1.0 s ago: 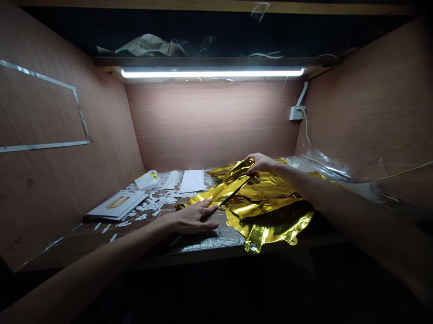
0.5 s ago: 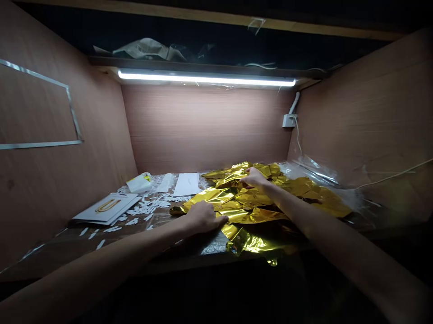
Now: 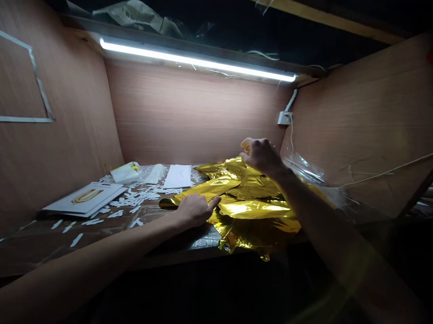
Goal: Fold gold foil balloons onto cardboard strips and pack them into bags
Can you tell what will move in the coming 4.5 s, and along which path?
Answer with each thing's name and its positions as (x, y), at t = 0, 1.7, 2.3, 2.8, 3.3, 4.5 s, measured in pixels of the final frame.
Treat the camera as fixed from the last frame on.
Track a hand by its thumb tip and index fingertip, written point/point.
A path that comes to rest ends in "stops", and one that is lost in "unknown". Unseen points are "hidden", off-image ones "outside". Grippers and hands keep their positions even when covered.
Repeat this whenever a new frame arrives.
gold foil balloon: (201, 192) (191, 195) (195, 193) (188, 197) (185, 198) (190, 196)
left hand: (221, 198)/(205, 213) (219, 211)/(203, 211) (206, 213)/(191, 217) (169, 211)/(178, 209) (170, 211)/(178, 210) (176, 204)/(186, 206)
right hand: (240, 157)/(241, 147) (215, 182)/(217, 182) (206, 196)/(197, 196) (205, 199)/(198, 195) (205, 197)/(192, 197) (199, 207)/(195, 198)

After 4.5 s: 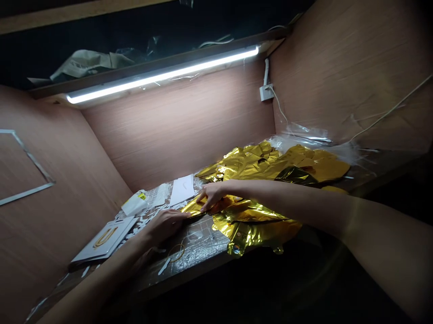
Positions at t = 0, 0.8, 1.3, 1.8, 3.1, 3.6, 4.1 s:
gold foil balloon: (194, 207) (190, 200) (196, 203) (200, 200) (207, 203) (203, 204) (196, 206)
left hand: (182, 220)/(193, 218) (193, 209)/(196, 202) unknown

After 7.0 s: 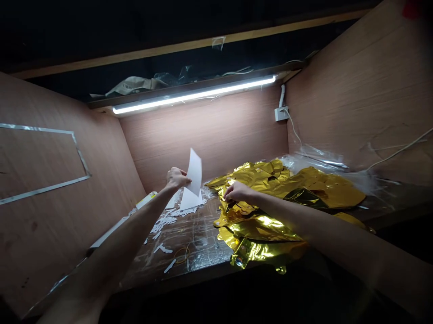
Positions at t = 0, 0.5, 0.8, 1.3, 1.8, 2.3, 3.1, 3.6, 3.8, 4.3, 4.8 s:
gold foil balloon: (226, 202) (225, 203) (219, 216) (219, 217) (223, 216) (223, 215) (224, 215) hidden hidden hidden hidden
white printed cardboard strip: (194, 173) (206, 208) (211, 208) (208, 204) (208, 204) (208, 204) (220, 202) (223, 214) (223, 215) (215, 210) (205, 188)
left hand: (191, 183)/(186, 177) (208, 211)/(202, 218) (208, 208)/(203, 216) (226, 224)/(220, 216) (226, 225)/(222, 214) (227, 224)/(223, 215) (226, 223)/(222, 223) (224, 226)/(223, 227) (220, 224)/(215, 227) (206, 204)/(203, 209) (194, 188)/(193, 192)
right hand: (226, 202)/(225, 201) (225, 203)/(222, 201) (217, 214)/(216, 214) (221, 214)/(217, 215) (224, 213)/(221, 215) (220, 209)/(216, 205) (226, 201)/(219, 204) (229, 211)/(218, 205) (229, 214)/(210, 204) (213, 208)/(210, 198) (209, 185)/(215, 190)

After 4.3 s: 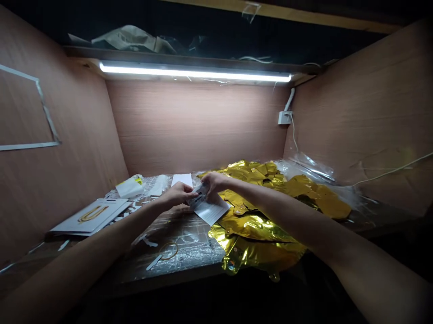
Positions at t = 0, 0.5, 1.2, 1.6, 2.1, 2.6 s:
white printed cardboard strip: (209, 205) (201, 180) (204, 188) (202, 190) (207, 187) (207, 188)
left hand: (202, 197)/(196, 202) (190, 179)/(188, 182) (190, 189)/(189, 190) (192, 194)/(190, 193) (190, 187)/(193, 187) (190, 187)/(194, 184)
right hand: (207, 202)/(204, 191) (207, 178)/(212, 184) (210, 188)/(218, 195) (210, 190)/(219, 197) (215, 187)/(220, 194) (214, 187)/(221, 195)

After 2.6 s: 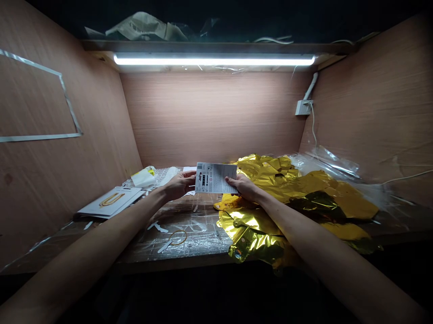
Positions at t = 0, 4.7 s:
white printed cardboard strip: (216, 178) (236, 165)
left hand: (199, 176)/(203, 174) (205, 155)/(205, 157)
right hand: (223, 177)/(229, 186) (242, 166)/(240, 172)

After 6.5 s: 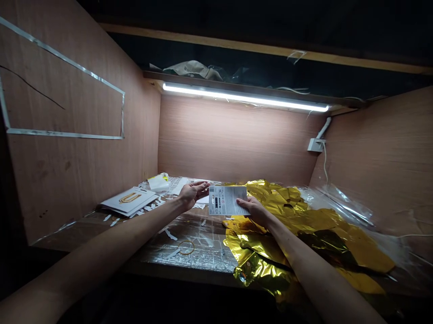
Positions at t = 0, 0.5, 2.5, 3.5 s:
white printed cardboard strip: (228, 200) (230, 197) (227, 191) (217, 187)
clear plastic bag: (203, 190) (206, 191) (208, 183) (214, 185)
left hand: (207, 185)/(207, 183) (209, 187)/(212, 184) (212, 188)/(214, 187) (216, 190)/(216, 190)
right hand: (235, 200)/(238, 206) (237, 197)/(241, 204) (234, 194)/(235, 202) (228, 195)/(230, 205)

